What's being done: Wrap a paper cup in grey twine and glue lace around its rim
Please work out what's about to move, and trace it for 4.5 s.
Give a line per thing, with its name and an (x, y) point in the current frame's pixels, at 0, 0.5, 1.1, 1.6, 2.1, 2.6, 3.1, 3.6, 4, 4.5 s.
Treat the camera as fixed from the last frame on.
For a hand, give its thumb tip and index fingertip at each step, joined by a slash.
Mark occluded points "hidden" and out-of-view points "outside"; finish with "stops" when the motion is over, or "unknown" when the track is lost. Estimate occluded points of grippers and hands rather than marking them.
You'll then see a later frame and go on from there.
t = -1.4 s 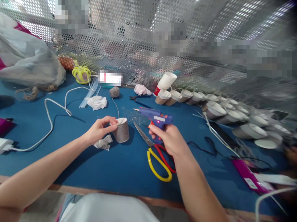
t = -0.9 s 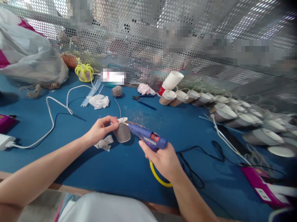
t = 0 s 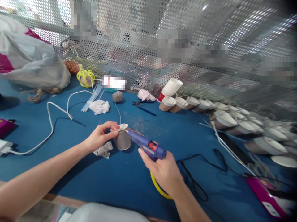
blue hot glue gun: (148, 145) (147, 147) (150, 144) (150, 142) (150, 141) (150, 140) (148, 144) (144, 146) (151, 142) (153, 133)
right hand: (139, 150)/(140, 152) (139, 150)/(140, 153) (142, 148)/(145, 154) (143, 147)/(145, 156) (143, 147)/(145, 155) (143, 145)/(144, 152) (141, 149)/(143, 156) (137, 152)/(141, 161) (143, 147)/(145, 156) (147, 137)/(148, 141)

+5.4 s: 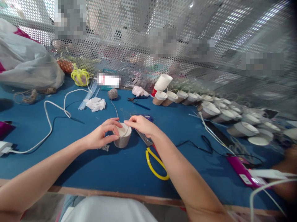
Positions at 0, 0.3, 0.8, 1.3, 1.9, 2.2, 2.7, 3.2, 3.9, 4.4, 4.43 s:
twine-wrapped paper cup: (123, 136) (122, 135) (122, 142) (121, 146) (121, 151) (119, 152) (119, 149) (120, 134) (117, 132) (119, 136) (119, 136)
grey twine strand: (116, 112) (126, 114) (131, 113) (130, 113) (129, 116) (129, 116) (127, 118) (124, 116) stops
left hand: (118, 137)/(116, 139) (118, 135)/(115, 136) (118, 131)/(115, 134) (118, 134)/(116, 136) (117, 138)/(115, 140) (117, 138)/(115, 140) (117, 136)/(116, 137) (124, 142)/(122, 123) (125, 138)/(119, 123) (121, 140)/(121, 135) (122, 140)/(121, 136)
right hand: (123, 122)/(129, 127) (134, 117)/(137, 121) (147, 126)/(145, 124) (140, 132)/(136, 131) (133, 139)/(130, 137) (131, 141)/(128, 140) (131, 141)/(130, 143) (130, 135)/(130, 136) (127, 133)/(126, 134) (126, 138)/(125, 140) (126, 138)/(124, 140)

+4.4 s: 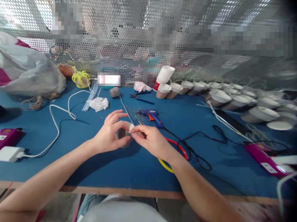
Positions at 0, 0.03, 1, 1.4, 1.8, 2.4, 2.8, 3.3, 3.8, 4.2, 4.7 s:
twine-wrapped paper cup: (125, 133) (125, 134) (122, 135) (118, 133) (125, 140) (123, 138) (123, 131) (124, 127) stops
blue hot glue gun: (151, 115) (151, 115) (151, 115) (151, 115) (151, 114) (151, 114) (158, 108) (150, 129) (149, 132) (149, 132) (150, 129)
grey twine strand: (126, 111) (126, 111) (126, 114) (127, 110) (128, 116) (114, 111) (114, 109) (115, 106) stops
left hand: (128, 137)/(127, 132) (128, 137)/(127, 133) (122, 132)/(121, 133) (120, 128)/(117, 130) (124, 134)/(121, 136) (121, 134)/(118, 135) (119, 128)/(116, 130) (120, 124)/(117, 127) stops
right hand: (133, 134)/(131, 137) (132, 135)/(131, 137) (134, 130)/(131, 127) (133, 129)/(132, 129) (130, 108)/(124, 105) (152, 114)/(151, 113) (151, 116)/(153, 114) (142, 135)/(143, 136) (141, 136)/(143, 137) (141, 136)/(142, 137) (142, 133)/(144, 135)

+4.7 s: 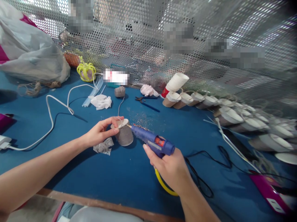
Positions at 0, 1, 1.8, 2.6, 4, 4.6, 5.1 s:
blue hot glue gun: (153, 141) (153, 140) (150, 142) (154, 137) (152, 141) (152, 133) (158, 120)
left hand: (120, 129)/(116, 131) (119, 130)/(115, 132) (120, 130)/(116, 131) (119, 131)/(114, 133) (118, 131)/(115, 133) (119, 131)/(114, 133) (118, 136)/(114, 138)
right hand: (145, 144)/(146, 147) (143, 145)/(149, 157) (143, 145)/(144, 150) (146, 142)/(155, 157) (143, 146)/(147, 154) (145, 138)/(148, 148) (157, 121)/(159, 129)

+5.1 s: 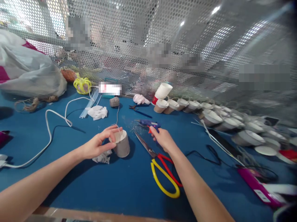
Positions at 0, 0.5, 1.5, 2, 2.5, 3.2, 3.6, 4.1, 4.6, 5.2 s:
twine-wrapped paper cup: (121, 144) (122, 147) (122, 164) (122, 165) (119, 163) (117, 160) (119, 155) stops
grey twine strand: (117, 116) (117, 118) (124, 124) (125, 121) (124, 124) (121, 124) (119, 122) (121, 123) stops
left hand: (115, 143)/(112, 145) (118, 149)/(115, 151) (116, 152)/(114, 152) (114, 151)/(113, 151) (112, 148)/(112, 147) (120, 155)/(121, 142) (110, 125)/(108, 130) (109, 126)/(103, 136) (110, 133)/(106, 133) (112, 132)/(113, 137)
right hand: (150, 127)/(153, 134) (119, 132)/(122, 141) (133, 142)/(138, 148) (133, 144)/(138, 152) (132, 148)/(138, 152) (126, 147)/(131, 153) (129, 143)/(134, 149) stops

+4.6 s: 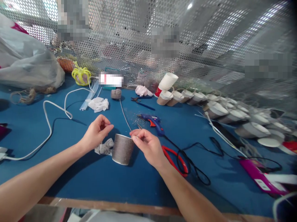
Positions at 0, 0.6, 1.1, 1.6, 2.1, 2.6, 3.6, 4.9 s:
twine-wrapped paper cup: (123, 149) (123, 148) (123, 156) (127, 137) (127, 136) (127, 137) (127, 130) (127, 130)
blue hot glue gun: (153, 120) (153, 120) (153, 120) (153, 120) (153, 120) (156, 121) (167, 123) (155, 139)
grey twine strand: (125, 117) (125, 117) (128, 117) (125, 111) (125, 111) (125, 113) (116, 108) (116, 109)
left hand: (113, 126)/(109, 126) (115, 124)/(116, 130) (131, 147)/(125, 147) (130, 130)/(123, 131) (127, 126)/(124, 129) (126, 128)/(124, 132) (125, 123)/(121, 128) (126, 123)/(122, 128)
right hand: (133, 136)/(139, 142) (133, 136)/(138, 141) (132, 140)/(138, 147) (132, 123)/(135, 128) (132, 124)/(136, 128) (121, 102)/(121, 103) (156, 130)/(157, 135) (146, 144)/(152, 154)

